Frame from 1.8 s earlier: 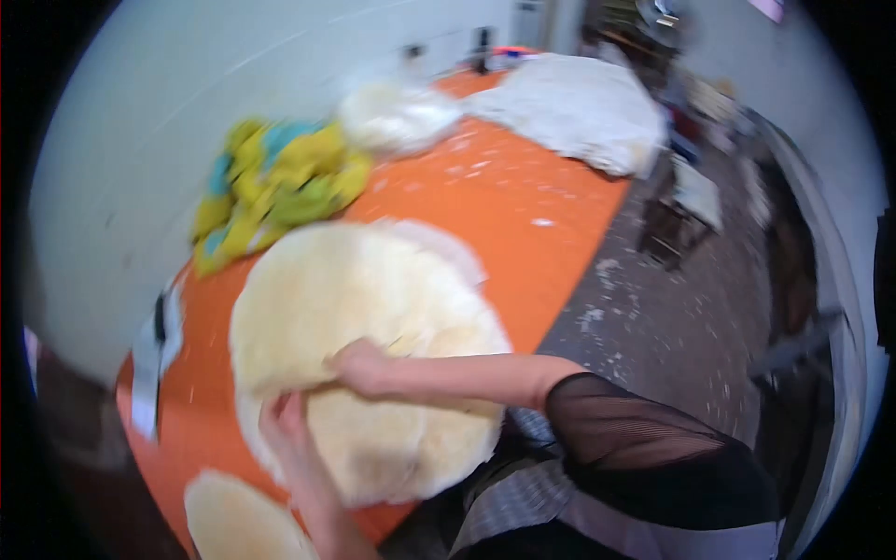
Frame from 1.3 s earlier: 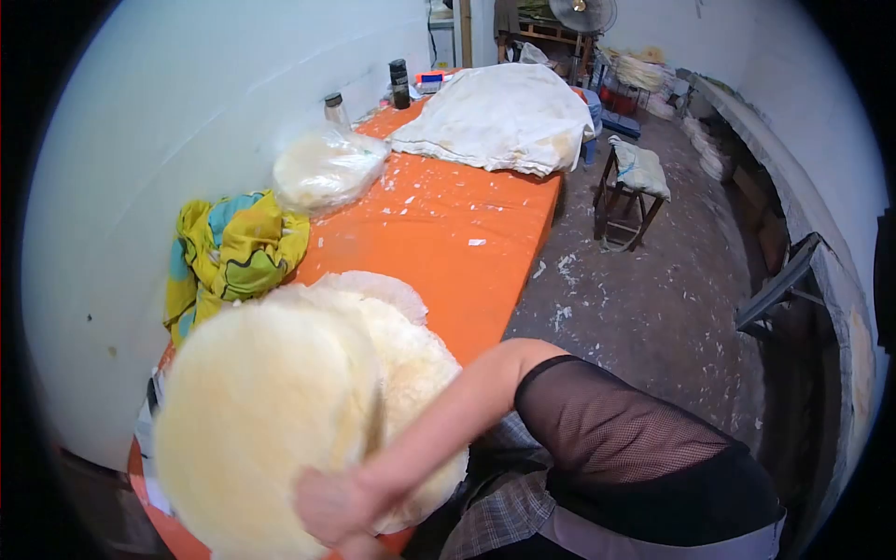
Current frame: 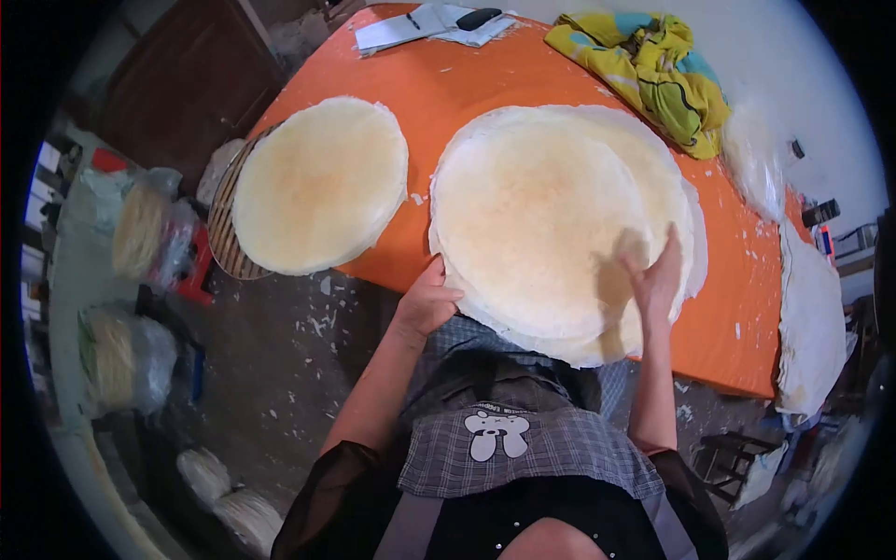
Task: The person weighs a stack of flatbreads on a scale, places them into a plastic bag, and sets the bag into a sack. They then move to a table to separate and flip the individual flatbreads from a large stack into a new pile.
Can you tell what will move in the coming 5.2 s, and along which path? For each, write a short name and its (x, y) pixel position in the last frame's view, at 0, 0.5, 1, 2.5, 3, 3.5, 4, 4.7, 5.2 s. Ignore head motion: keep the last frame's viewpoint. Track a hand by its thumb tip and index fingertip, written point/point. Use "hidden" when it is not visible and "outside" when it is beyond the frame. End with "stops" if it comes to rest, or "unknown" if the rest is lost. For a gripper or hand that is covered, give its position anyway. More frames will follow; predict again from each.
thin stack of round flatbreads: (539, 224) (534, 216) (539, 219) (558, 213) (526, 234) (528, 229) (529, 227) (525, 239) (511, 236)
left hand: (461, 293)/(469, 246) (471, 291)/(471, 237) (473, 277)/(474, 238) (482, 240)/(467, 206) (429, 249)/(416, 234) (440, 281)/(428, 249) (445, 275)/(426, 247) (416, 256)/(422, 244) (426, 257)/(420, 246)
right hand: (625, 254)/(673, 226) (526, 295)/(523, 269) (552, 305)/(548, 274) (592, 324)/(588, 329) (613, 267)/(605, 272) (599, 200)/(611, 200) (610, 191)/(620, 187) (615, 232)/(623, 232) (600, 219)/(615, 216)

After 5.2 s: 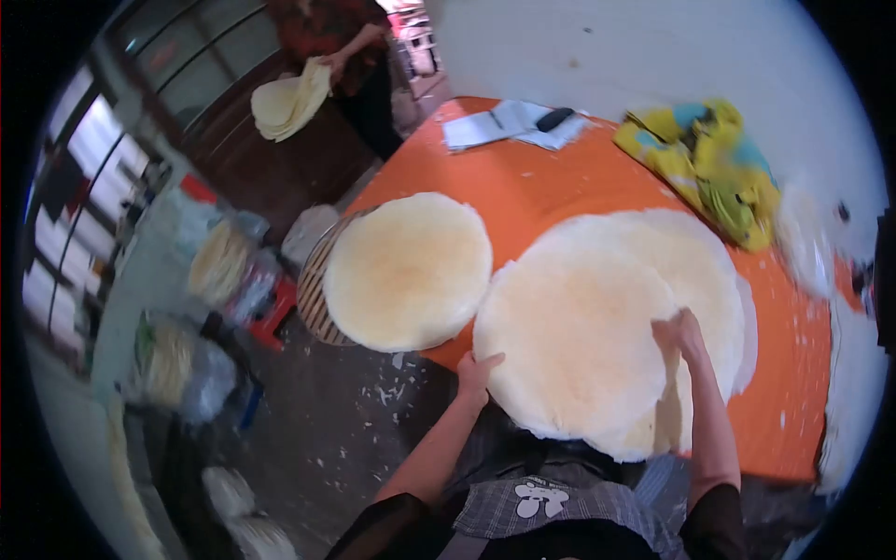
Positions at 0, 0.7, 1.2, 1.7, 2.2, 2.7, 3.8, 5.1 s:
thin stack of round flatbreads: (577, 340) (488, 243) (406, 274) (396, 276) (386, 267) (384, 275) (375, 268) (377, 248)
left hand: (500, 353)/(495, 342) (379, 246)/(376, 214) (341, 304)/(327, 291) (407, 336)/(390, 293) (365, 287)/(363, 291) (385, 331)/(384, 317) (366, 289)/(366, 285) (340, 274)/(343, 267)
right hand: (657, 325)/(671, 320) (607, 245)/(608, 235) (478, 241)/(489, 234) (639, 365)/(649, 356) (463, 362)/(466, 344) (411, 337)/(410, 329) (386, 348)/(377, 338) (387, 290)/(389, 295)

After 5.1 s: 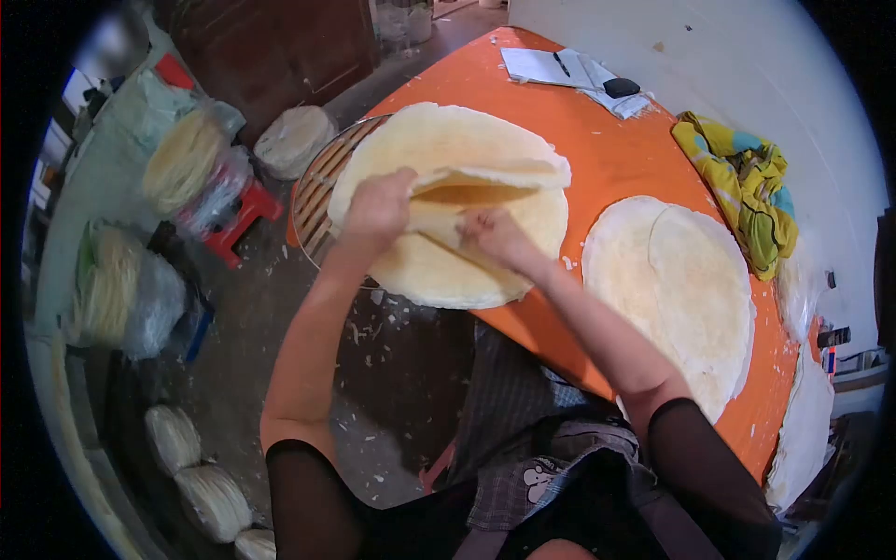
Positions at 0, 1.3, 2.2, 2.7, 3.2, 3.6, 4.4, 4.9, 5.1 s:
thin stack of round flatbreads: (455, 168) (454, 206) (450, 202) (464, 202) (480, 209) stops
single golden flatbread: (451, 228) (700, 57) hidden hidden hidden hidden hidden hidden hidden
stack of pale round flatbreads: hidden hidden hidden hidden (714, 292) (713, 311) (747, 268) (689, 299) (685, 293)
left hand: (405, 193)/(410, 184) (396, 258)/(342, 224) (388, 245)/(347, 233) (382, 247)/(350, 216) (434, 265)/(407, 236) (614, 325)/(611, 317) (609, 325)/(613, 311) (625, 325)/(623, 308) (616, 312)/(613, 304)
right hand: (458, 226)/(453, 233) (751, 51)/(746, 34) (493, 268)/(475, 243) (547, 206)/(567, 186) (666, 314)/(696, 281) (689, 365)/(695, 356) (724, 307)/(726, 293) (636, 364)/(650, 336) (644, 356)/(656, 332)

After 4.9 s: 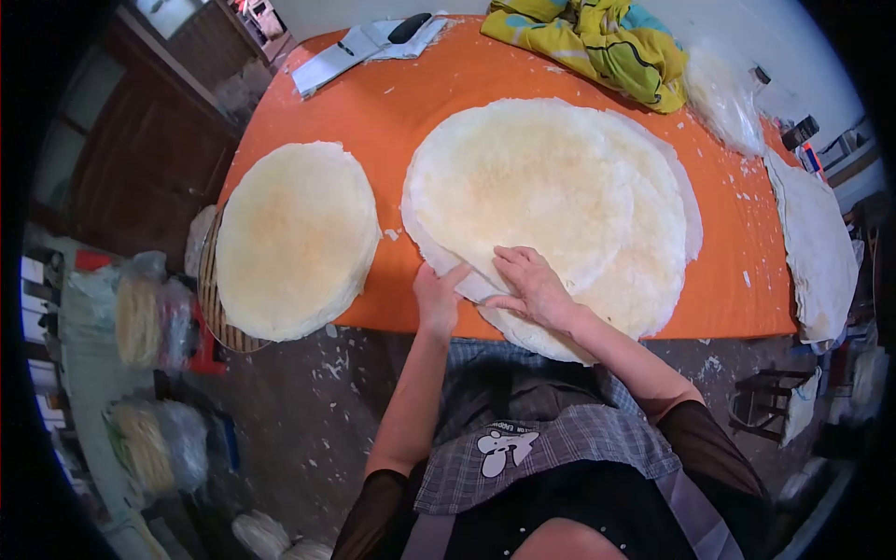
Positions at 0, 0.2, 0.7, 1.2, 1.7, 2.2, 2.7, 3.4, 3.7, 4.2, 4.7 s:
stack of pale round flatbreads: (521, 196) (518, 191) (514, 171) (525, 170) (519, 185) (612, 146) (584, 237) (577, 247) (587, 201) (627, 199) (647, 241)
left hand: (463, 264)/(457, 247) (451, 255)/(451, 247) (451, 264)/(444, 254) (443, 241)/(434, 241) (431, 216)/(445, 218) (500, 300)/(503, 288) (544, 343)/(562, 306) (510, 335)/(507, 294) (519, 317)/(498, 287) (510, 317)/(521, 297) (532, 323)/(562, 287)
right hand: (497, 298)/(498, 260) (510, 282)/(503, 253) (529, 215)/(519, 202) (528, 227)/(511, 216) (511, 255)/(503, 233) (657, 209)/(631, 167) (598, 342)/(588, 312) (548, 350)/(550, 317) (622, 239)/(627, 241) (603, 296)/(588, 269) (565, 339)/(581, 300)

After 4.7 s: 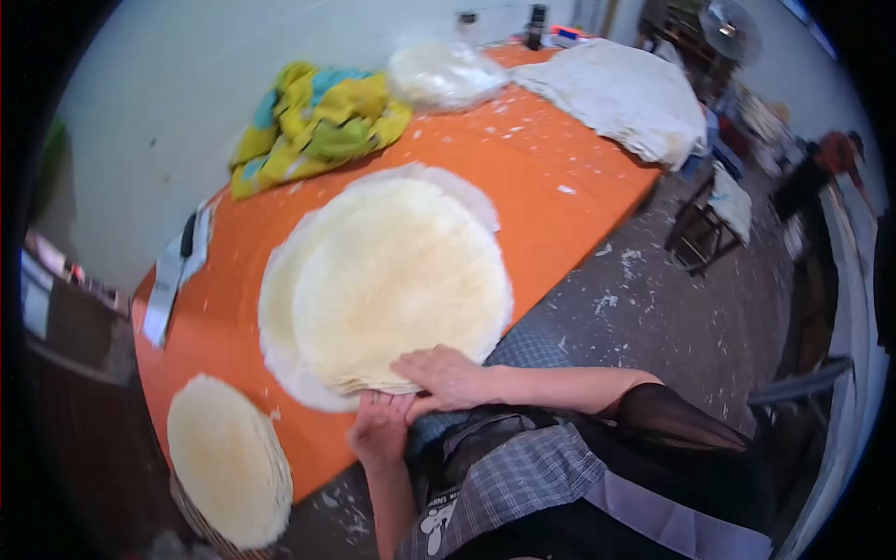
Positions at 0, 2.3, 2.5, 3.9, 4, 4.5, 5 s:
stack of pale round flatbreads: (399, 287) hidden hidden (428, 316) (427, 313) (412, 325) (408, 339)

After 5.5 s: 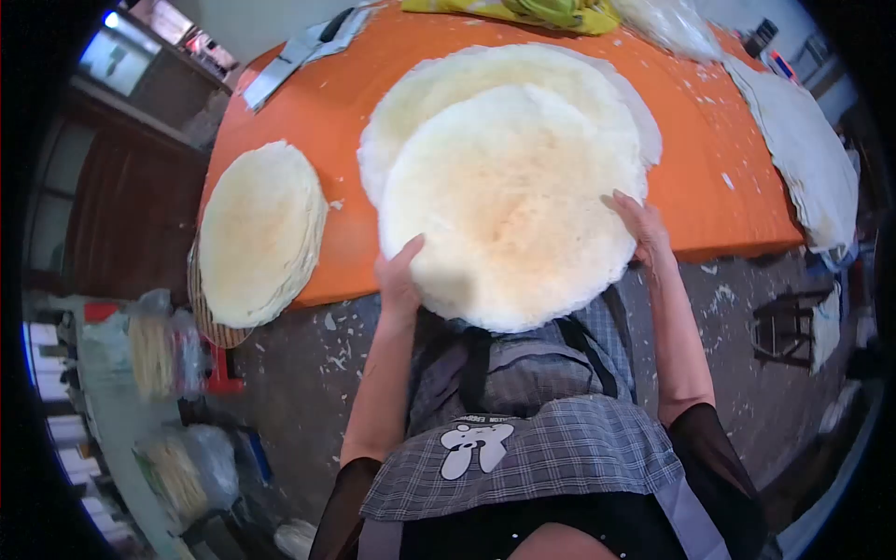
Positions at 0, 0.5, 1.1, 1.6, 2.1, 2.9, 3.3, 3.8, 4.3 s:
stack of pale round flatbreads: (511, 207) (513, 199) (215, 216) (257, 231) stops
white-edged round flatbread: hidden hidden hidden (469, 147) (469, 147) (469, 147) (469, 147) (469, 147) (452, 112)
left hand: (424, 239)/(412, 217) (415, 238)/(400, 210) (170, 285)/(166, 273) (229, 296)/(210, 286) (405, 216)/(410, 204) (400, 218)/(412, 228) (417, 227)/(423, 241) (329, 368)/(322, 369) (381, 219)/(390, 212)
right hand: (616, 197)/(612, 192) (615, 194)/(613, 172) (275, 124)/(278, 123) (444, 104)/(464, 83) (468, 246)/(464, 179) (441, 222)/(417, 194) (445, 230)/(418, 203) (452, 221)/(430, 195) (446, 171)/(418, 149)

